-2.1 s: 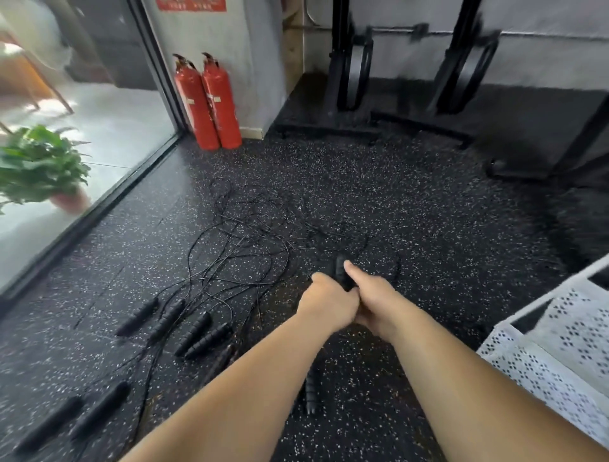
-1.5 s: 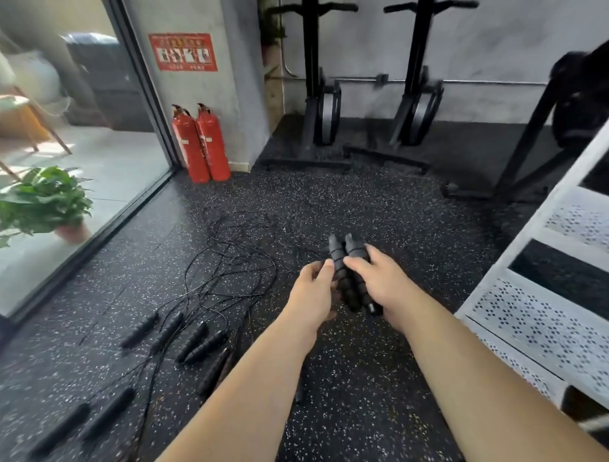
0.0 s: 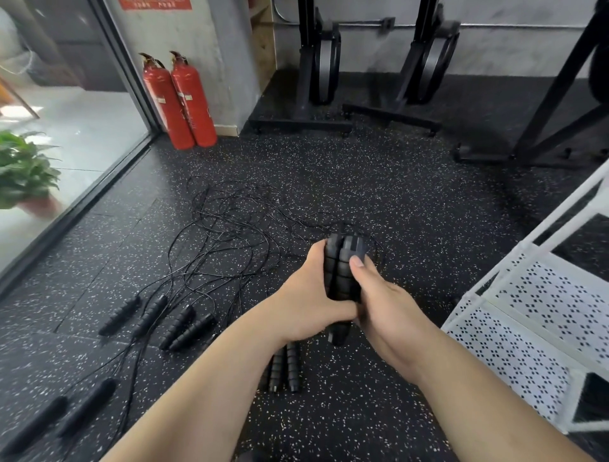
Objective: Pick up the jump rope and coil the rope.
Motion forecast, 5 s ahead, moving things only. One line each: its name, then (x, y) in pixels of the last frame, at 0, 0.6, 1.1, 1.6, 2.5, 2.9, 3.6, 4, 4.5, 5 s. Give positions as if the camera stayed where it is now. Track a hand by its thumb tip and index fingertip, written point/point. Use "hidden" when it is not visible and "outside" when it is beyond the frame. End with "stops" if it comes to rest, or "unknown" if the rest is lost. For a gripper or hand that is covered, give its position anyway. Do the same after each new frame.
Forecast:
black jump rope with foam handles: (343, 284) (355, 297) (281, 241) (308, 250) (281, 234) (283, 243) (328, 268) (275, 246) (268, 244) (280, 249)
left hand: (357, 306)/(349, 249) (350, 329)/(369, 276) (308, 251)/(300, 218) (334, 260)/(340, 221) (311, 238)/(315, 202) (309, 256)/(325, 213) (354, 278)/(365, 241) (301, 245)/(307, 221) (294, 240)/(296, 220) (303, 243)/(309, 223)
right hand: (349, 260)/(333, 246) (379, 287)/(356, 272) (404, 235)/(396, 243) (379, 259)/(377, 265) (370, 255)/(372, 260) (381, 240)/(374, 240) (363, 257)/(363, 270) (379, 264)/(380, 280) (385, 270)/(382, 287) (391, 282)/(394, 294)

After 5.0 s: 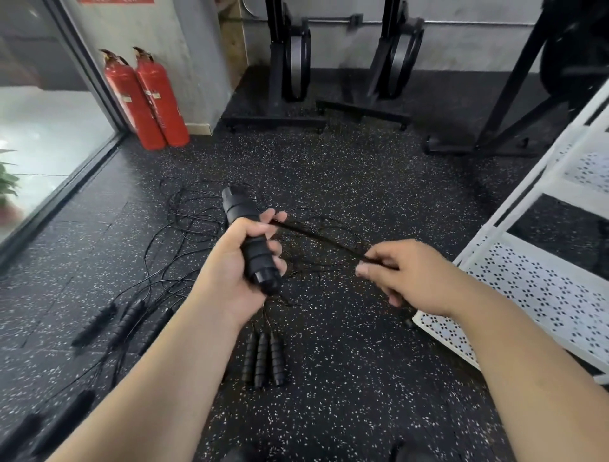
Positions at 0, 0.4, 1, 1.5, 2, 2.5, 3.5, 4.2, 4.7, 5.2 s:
black jump rope with foam handles: (252, 241) (302, 273) (326, 286) (339, 283) (324, 270) (314, 266) (330, 263) (341, 291) (346, 294) (300, 272)
left hand: (274, 233)/(281, 215) (314, 306)/(305, 275) (329, 314)/(316, 275) (347, 309)/(331, 273) (358, 274)/(342, 256) (340, 248)/(334, 242) (307, 221)/(331, 244) (326, 302)/(328, 272) (346, 305)/(333, 279) (292, 281)/(278, 265)
right hand: (362, 267)/(365, 278) (378, 277)/(391, 286) (355, 290)/(353, 266) (359, 279)/(360, 253) (398, 229)/(379, 253) (357, 266)/(344, 263) (345, 269)/(346, 256) (360, 276)/(351, 280) (361, 273)/(358, 286) (352, 301)/(341, 293)

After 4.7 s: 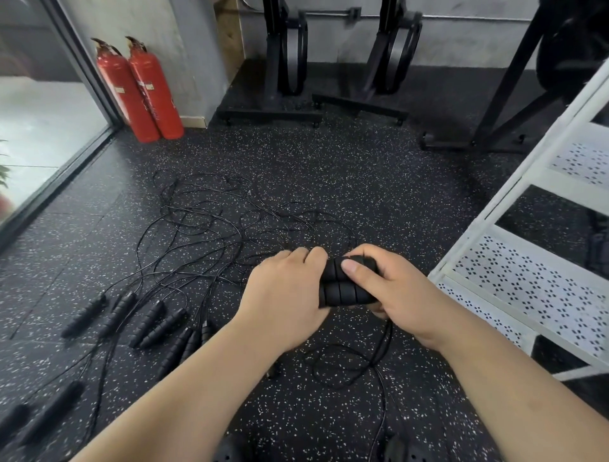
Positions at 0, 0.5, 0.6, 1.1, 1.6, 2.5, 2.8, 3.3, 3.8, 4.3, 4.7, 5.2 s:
black jump rope with foam handles: (331, 283) (285, 261) (290, 270) (339, 306) (308, 245) (342, 315) (348, 308) (308, 270) (308, 288) (355, 318) (343, 278) (300, 271)
left hand: (332, 294)/(319, 268) (278, 271)/(264, 255) (283, 280)/(271, 261) (332, 313)/(332, 280) (316, 265)/(303, 246) (334, 315)/(337, 284) (341, 323)/(345, 287) (300, 281)/(287, 264) (296, 300)/(289, 274) (347, 323)/(348, 290) (345, 296)/(337, 254) (289, 281)/(277, 263)
right hand: (346, 262)/(343, 274) (336, 289)/(326, 282) (336, 286)/(324, 276) (343, 265)/(357, 264) (328, 254)/(320, 283) (343, 289)/(354, 278) (349, 261)/(364, 275) (320, 287)/(319, 303) (331, 294)/(312, 289) (352, 291)/(364, 280) (352, 266)/(355, 281) (315, 315)/(321, 323)

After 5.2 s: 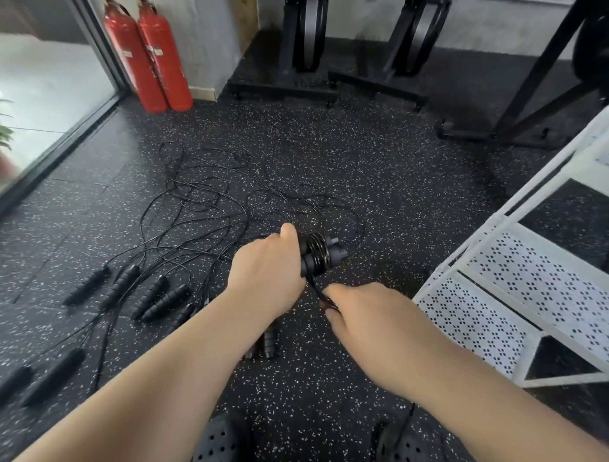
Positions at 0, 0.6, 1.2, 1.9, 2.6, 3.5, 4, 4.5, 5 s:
black jump rope with foam handles: (312, 255) (371, 317) (357, 248) (346, 292) (384, 267) (355, 309) (393, 268) (340, 247) (334, 287)
left hand: (298, 265)/(288, 245) (356, 325)/(357, 295) (352, 280)/(346, 238) (321, 306)/(340, 272) (373, 300)/(363, 249) (329, 316)/(349, 283) (374, 301)/(363, 245) (324, 276)/(314, 234) (322, 302)/(331, 264)
right hand: (326, 303)/(332, 312) (379, 291)/(375, 280) (384, 257)/(388, 283) (362, 263)/(363, 258) (390, 257)/(381, 263) (356, 291)/(366, 276) (384, 247)/(386, 266) (332, 283)/(337, 297) (338, 282)/(342, 294)

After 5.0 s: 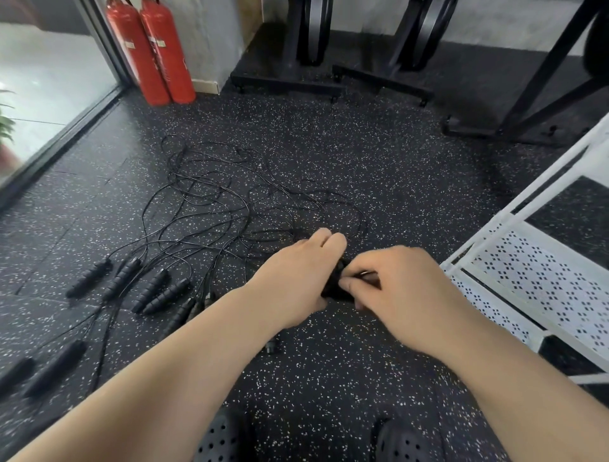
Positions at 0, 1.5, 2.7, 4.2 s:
black jump rope with foam handles: (337, 283) (362, 254) (355, 249) (338, 249)
left hand: (324, 298)/(334, 260) (348, 227)/(367, 228) (356, 230)/(367, 227) (335, 200)/(376, 220)
right hand: (341, 278)/(346, 291) (388, 193)/(393, 221) (382, 205)/(372, 173) (365, 229)/(357, 225)

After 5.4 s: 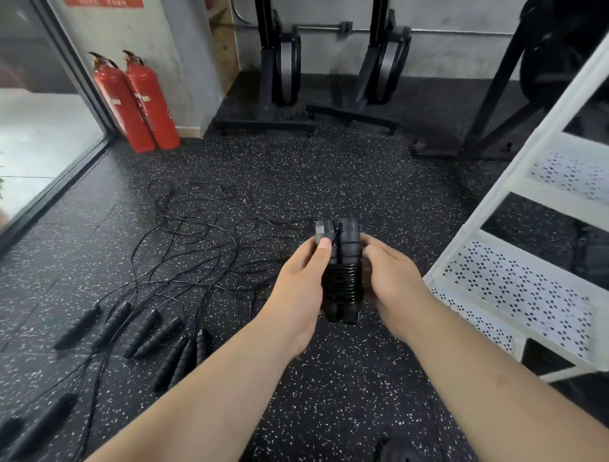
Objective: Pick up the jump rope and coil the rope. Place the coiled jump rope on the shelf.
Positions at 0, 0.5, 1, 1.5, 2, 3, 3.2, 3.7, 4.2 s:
black jump rope with foam handles: (341, 271) (373, 278) (502, 282) outside outside outside outside outside outside
left hand: (326, 241)/(343, 236) (378, 245)/(391, 246) (539, 252)/(557, 252) outside outside outside outside outside (552, 291)/(565, 261)
right hand: (363, 251)/(340, 238) (407, 242)/(379, 254) (592, 248)/(530, 259) outside outside outside outside outside (597, 258)/(605, 228)

